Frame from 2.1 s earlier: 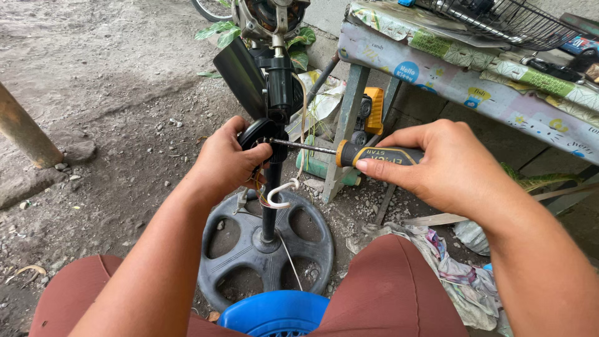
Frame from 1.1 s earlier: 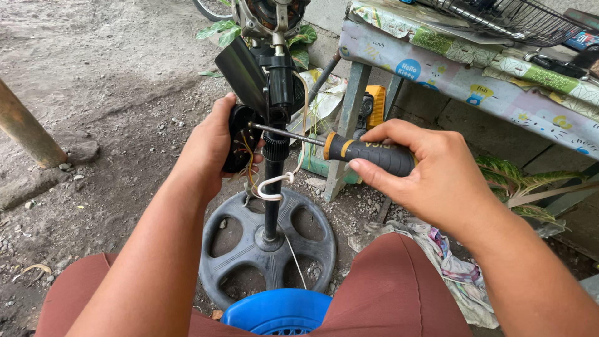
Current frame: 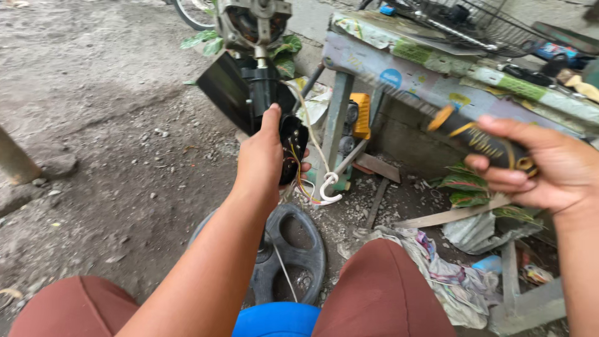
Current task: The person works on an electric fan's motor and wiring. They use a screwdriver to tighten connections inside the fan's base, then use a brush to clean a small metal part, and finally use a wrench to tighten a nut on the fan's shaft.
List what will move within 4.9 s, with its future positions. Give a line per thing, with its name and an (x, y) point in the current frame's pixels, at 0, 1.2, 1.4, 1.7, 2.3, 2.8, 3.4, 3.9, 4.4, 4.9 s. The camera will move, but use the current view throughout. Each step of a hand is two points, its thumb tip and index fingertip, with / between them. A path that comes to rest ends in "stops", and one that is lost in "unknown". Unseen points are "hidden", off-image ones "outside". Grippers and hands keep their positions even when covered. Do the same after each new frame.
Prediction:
black and yellow screwdriver: (453, 124) (542, 80) stops
black switch housing with wires: (292, 148) (298, 135) (290, 138) (293, 141) (289, 144) (287, 159) (285, 178) (284, 173) (280, 189) (286, 113)
left hand: (275, 105)/(299, 133) (280, 90)/(308, 117) (274, 91)/(303, 121) (274, 94)/(304, 121) (284, 97)/(301, 132) (300, 135)/(296, 150) (283, 156)/(287, 171) (280, 150)/(289, 167) (277, 157)/(283, 181) (267, 66)/(300, 97)
right hand: (494, 122)/(466, 131) (567, 85)/(567, 77) (553, 133)/(553, 127) (528, 215)/(530, 214) (408, 183)/(411, 181) (333, 246)/(333, 248) (333, 281)/(334, 283) (345, 282)/(352, 287) (326, 221)/(323, 219) (348, 63)/(341, 54)

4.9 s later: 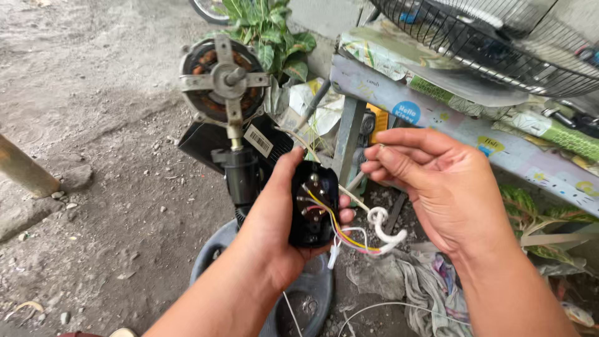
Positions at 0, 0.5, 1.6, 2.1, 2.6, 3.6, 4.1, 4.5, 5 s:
black switch housing with wires: (314, 204) (292, 172) (314, 170) (318, 171) (335, 172) (341, 172) (344, 171) (398, 164) (414, 150)
small metal screw: (378, 145) (305, 175) (328, 181) (328, 191) (344, 196) hidden hidden hidden hidden
left hand: (295, 151)/(331, 185) (259, 116)/(302, 137) (280, 112)/(321, 137) (287, 115)/(329, 139) (313, 114)/(350, 148) (339, 150)/(364, 159) (340, 173)/(360, 167) (392, 156)/(396, 139) (410, 143)/(416, 126)
right hand: (390, 153)/(381, 138) (314, 187)/(308, 162) (338, 193)/(336, 174) (339, 201)/(333, 186) (351, 206)/(348, 194) (349, 194)/(361, 174) (366, 185)/(372, 176) outside outside

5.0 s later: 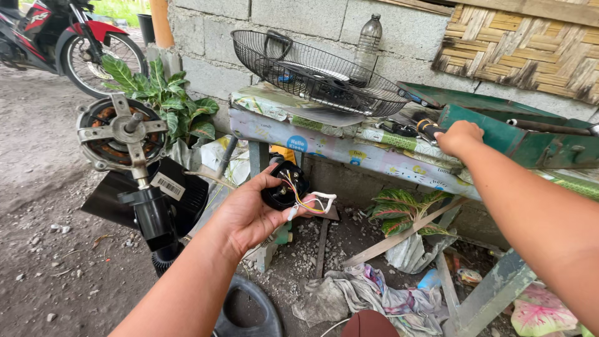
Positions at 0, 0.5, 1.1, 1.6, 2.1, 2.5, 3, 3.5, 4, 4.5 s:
black and yellow screwdriver: (428, 128) (463, 109) (311, 180) (276, 191) (275, 189) (282, 188) (281, 187) (285, 189) (278, 192) (282, 193)
black switch housing with wires: (284, 185) (271, 184) (192, 234) (191, 239) (193, 240) (195, 239) (194, 237) (190, 238) (188, 234) (190, 232)
left hand: (277, 180)/(282, 164) (263, 180)/(277, 167) (172, 222)/(199, 219) (170, 230)/(196, 225) (177, 240)/(199, 227) (186, 243)/(198, 228) (191, 240)/(191, 237) (190, 249)/(195, 221) (178, 249)/(196, 208) (166, 222)/(195, 215)
right hand: (435, 136)/(455, 139) (485, 111)/(487, 133) (397, 119)/(370, 145) (354, 124)/(334, 150) (352, 124)/(334, 149) (355, 124)/(339, 147) (356, 126)/(340, 152) (359, 124)/(343, 156) (347, 128)/(336, 152) (353, 127)/(340, 156)

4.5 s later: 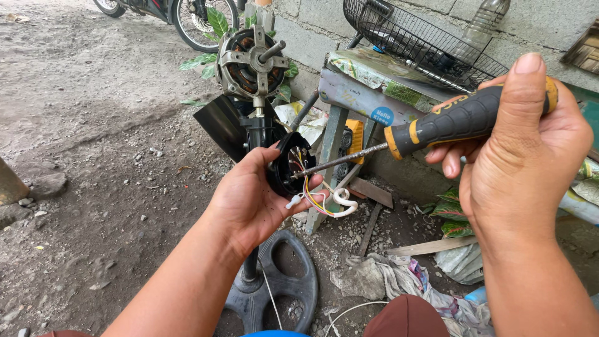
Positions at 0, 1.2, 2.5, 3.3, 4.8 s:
black and yellow screwdriver: (408, 137) (420, 135) (468, 158) (363, 165) (355, 174)
black switch housing with wires: (291, 165) (306, 155) (317, 163) (315, 167) (318, 160)
small metal screw: (294, 177) (303, 165) hidden hidden (311, 171)
left hand: (274, 149)/(297, 151) (299, 165)/(297, 133) (320, 173)/(310, 141) (325, 182)/(327, 144) (294, 157)/(314, 141)
right hand: (533, 71)/(485, 110) (556, 86)/(504, 116) (572, 68)/(547, 90) (333, 178)/(331, 161) (317, 180)/(319, 159)

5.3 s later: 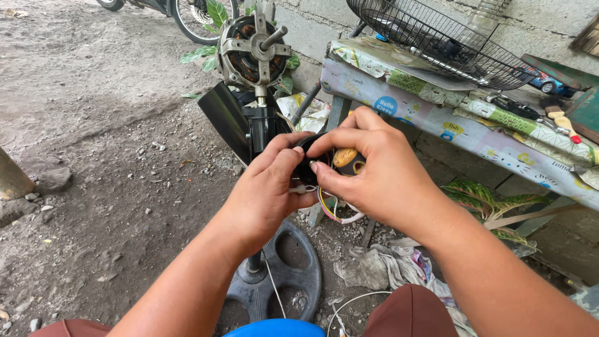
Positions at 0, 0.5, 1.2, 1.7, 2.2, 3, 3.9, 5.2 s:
black and yellow screwdriver: (349, 162) (369, 165) (363, 166) (361, 167) (359, 162) (360, 166) (362, 163) (401, 117)
black switch housing with wires: (314, 157) (317, 158) (322, 155) (324, 153) (326, 149) (327, 152) (323, 160) (310, 174)
left hand: (295, 149)/(314, 138) (310, 163)/(318, 139) (309, 162)/(317, 134) (309, 162)/(316, 135) (315, 161)/(317, 134) (310, 158)/(315, 137) (315, 165)/(308, 143) (290, 164)/(298, 169)
right hand: (318, 173)/(316, 151) (323, 170)/(321, 152) (325, 177)/(325, 151) (321, 176)/(326, 150) (323, 175)/(330, 149) (319, 173)/(330, 147) (322, 179)/(333, 147) (495, 45)/(502, 45)

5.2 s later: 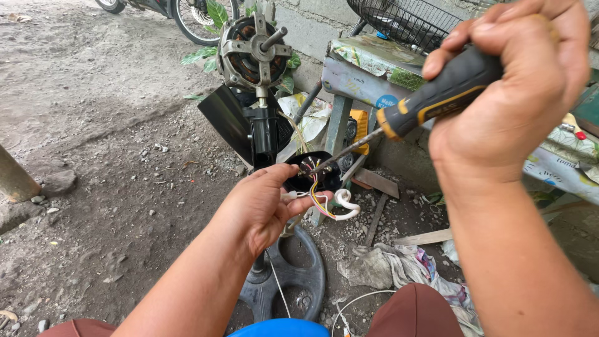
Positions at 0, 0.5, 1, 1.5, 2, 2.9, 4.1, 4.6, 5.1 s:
black and yellow screwdriver: (402, 117) (380, 128) (380, 128) (347, 130) (345, 133) (356, 137) (349, 142) (354, 141) (354, 143)
black switch housing with wires: (312, 174) (312, 182) (312, 183) (299, 192) (294, 195) (288, 189) (287, 191) (287, 184) (285, 183)
left hand: (292, 165)/(300, 169) (294, 172)/(304, 173) (295, 173)/(305, 175) (281, 184)/(292, 187) (272, 181)/(287, 185) (268, 176)/(283, 178) (266, 179)/(283, 181) (267, 173)/(281, 175) (265, 173)/(276, 176)
right hand: (497, 45)/(503, 44) (456, 50)/(466, 49) (453, 50)/(464, 51) (369, 64)/(401, 52) (383, 98)/(382, 61) (397, 113)/(400, 86) (397, 126)/(389, 77) (399, 129)/(410, 84) (395, 124)/(412, 79)

